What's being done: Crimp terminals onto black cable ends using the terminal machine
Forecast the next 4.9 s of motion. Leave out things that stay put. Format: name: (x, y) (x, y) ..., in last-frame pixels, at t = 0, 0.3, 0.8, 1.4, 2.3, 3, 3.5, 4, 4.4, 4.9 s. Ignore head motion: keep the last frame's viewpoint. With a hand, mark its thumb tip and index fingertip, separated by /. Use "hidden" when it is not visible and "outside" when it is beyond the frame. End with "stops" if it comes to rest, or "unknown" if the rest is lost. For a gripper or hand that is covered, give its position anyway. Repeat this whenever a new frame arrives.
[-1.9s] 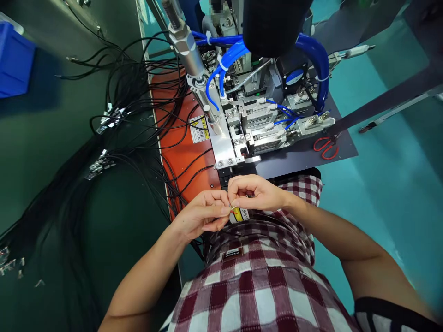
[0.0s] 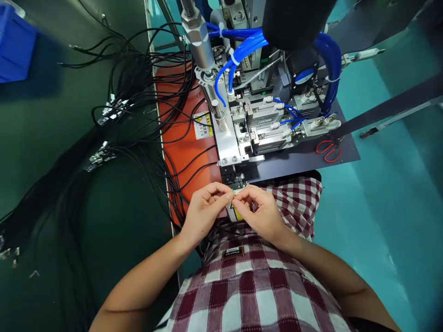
right hand: (235, 200)/(236, 205) (243, 192)/(242, 196) (243, 198)/(236, 192) (243, 193)/(241, 193) (238, 190)/(241, 196) (241, 188)/(239, 193) (242, 189)/(239, 195) (237, 190)/(237, 194) (238, 190)/(239, 195) (236, 193)/(235, 190)

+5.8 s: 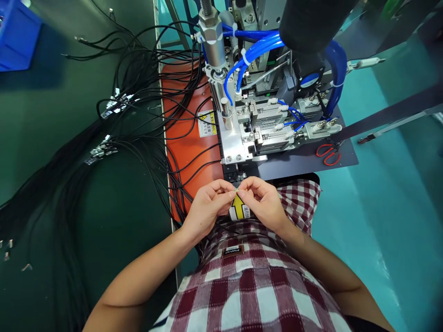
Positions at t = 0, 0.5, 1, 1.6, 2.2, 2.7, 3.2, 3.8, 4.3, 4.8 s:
black cable with stripped wire ends: (236, 191) (237, 191) (236, 191) (235, 191) (237, 190) (237, 190) (240, 190) (246, 191) (238, 182) (239, 183)
left hand: (238, 191)/(234, 194) (238, 191)/(234, 193) (237, 190)/(233, 192) (239, 191)/(234, 194) (239, 190)/(234, 193) (237, 189)/(233, 194) (241, 192)/(237, 192) (244, 191)/(246, 193) (236, 184)/(239, 181) (236, 186)/(241, 182)
right hand: (238, 191)/(240, 193) (239, 190)/(241, 194) (240, 193)/(241, 197) (239, 189)/(239, 192) (242, 190)/(241, 194) (243, 187)/(240, 189) (242, 189)/(244, 195) (249, 188)/(252, 194) (247, 175)/(251, 181) (250, 180)/(250, 183)

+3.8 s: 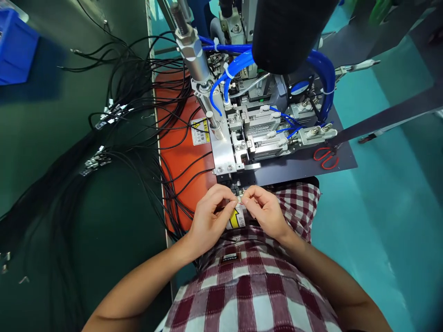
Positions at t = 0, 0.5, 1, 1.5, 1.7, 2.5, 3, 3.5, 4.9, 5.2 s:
black cable with stripped wire ends: (238, 200) (231, 190) (232, 192) (232, 193) (233, 194) (232, 193) (230, 192) (229, 189) (230, 196) (236, 198)
left hand: (236, 201)/(238, 203) (229, 192)/(232, 189) (229, 195)/(233, 191) (230, 197)/(234, 194) (230, 197)/(235, 194) (230, 196)/(232, 194) (230, 194)/(230, 193) (229, 192)/(229, 191) (235, 200)/(237, 194) (238, 199)/(237, 199)
right hand: (241, 197)/(246, 203) (240, 183)/(244, 189) (242, 189)/(243, 192) (241, 191)/(243, 195) (242, 191)/(244, 196) (243, 191)/(243, 193) (246, 198)/(241, 189) (244, 203)/(236, 189) (239, 196)/(242, 201) (242, 200)/(244, 206)

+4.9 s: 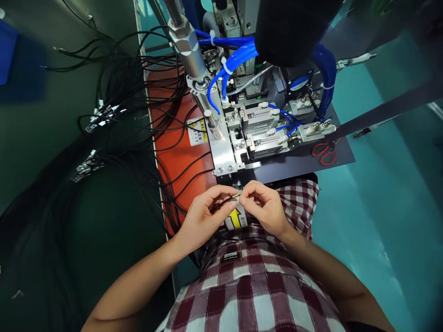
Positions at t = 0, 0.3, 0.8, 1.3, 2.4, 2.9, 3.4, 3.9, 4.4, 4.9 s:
black cable with stripped wire ends: (232, 198) (238, 200) (236, 199) (235, 198) (236, 184) stops
left hand: (237, 202)/(239, 195) (240, 201)/(239, 201) (236, 199)/(233, 203) (237, 198)/(233, 204) (224, 193)/(234, 185) stops
right hand: (241, 198)/(244, 203) (244, 202)/(246, 208) (241, 200)/(243, 202) (238, 197)/(239, 201) (242, 181)/(243, 185) (242, 181)/(243, 185) (241, 181)/(243, 186) (244, 180)/(244, 181) (243, 179)/(243, 181) (244, 181)/(244, 185)

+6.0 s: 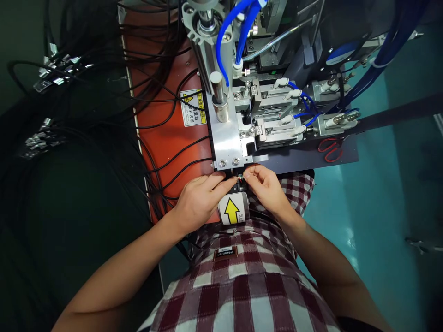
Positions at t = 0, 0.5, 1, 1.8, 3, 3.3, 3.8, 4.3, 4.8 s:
black cable with stripped wire ends: (238, 178) (234, 177) (235, 178) (236, 178) (237, 178) (237, 179) (240, 177) (220, 181) (213, 183)
left hand: (224, 187)/(234, 179) (223, 186)/(232, 180) (223, 185)/(233, 180) (222, 184)/(232, 179) (222, 185)/(234, 178) (222, 186)/(234, 178) (226, 190)/(238, 179) (208, 201)/(216, 181) (206, 206)/(207, 183)
right hand: (242, 171)/(245, 178) (242, 175)/(242, 173) (242, 172)/(244, 179) (244, 178)/(246, 182) (244, 170)/(245, 180) (243, 169)/(243, 178) (245, 169)/(244, 178) (244, 169)/(245, 177) (267, 166)/(254, 171)

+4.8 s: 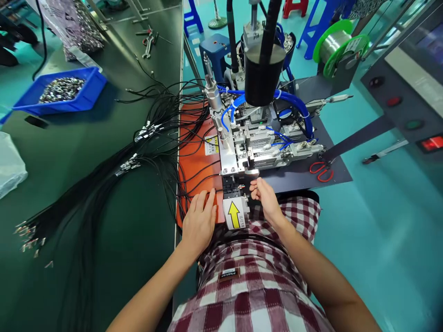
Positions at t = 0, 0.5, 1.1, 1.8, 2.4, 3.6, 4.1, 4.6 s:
black cable with stripped wire ends: (220, 191) (219, 196) (218, 203) (233, 193) stops
left hand: (214, 208)/(216, 191) (207, 216)/(214, 213) (217, 208)/(222, 196) (232, 194)/(238, 182) (236, 197)/(239, 193) (234, 196)/(234, 199) stops
right hand: (257, 178)/(251, 184) (269, 186)/(267, 192) (236, 200)/(237, 201) (244, 191)/(243, 194) (237, 199)/(238, 202) (240, 194)/(240, 199) stops

